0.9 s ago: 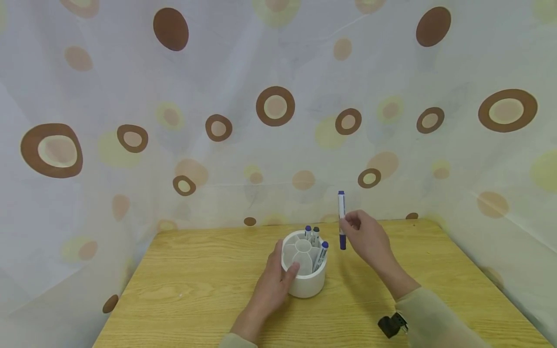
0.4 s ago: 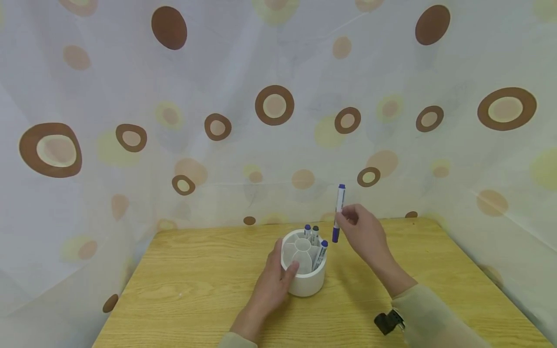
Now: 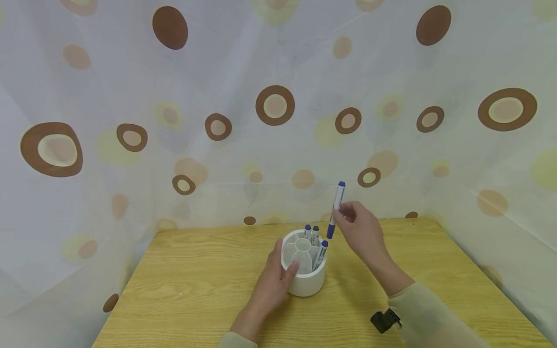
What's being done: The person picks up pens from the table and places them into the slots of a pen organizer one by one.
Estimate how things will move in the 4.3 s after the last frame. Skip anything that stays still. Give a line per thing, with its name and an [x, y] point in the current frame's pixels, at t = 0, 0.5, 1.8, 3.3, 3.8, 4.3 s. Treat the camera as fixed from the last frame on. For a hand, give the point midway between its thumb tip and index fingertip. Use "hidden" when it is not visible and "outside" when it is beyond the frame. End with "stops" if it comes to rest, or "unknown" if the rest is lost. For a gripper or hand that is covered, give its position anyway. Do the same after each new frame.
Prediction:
white marker with blue cap: [336, 210] [331, 208] [310, 215] [301, 223] [301, 225] [291, 237]
right hand: [340, 209] [335, 208] [315, 215] [307, 226] stops

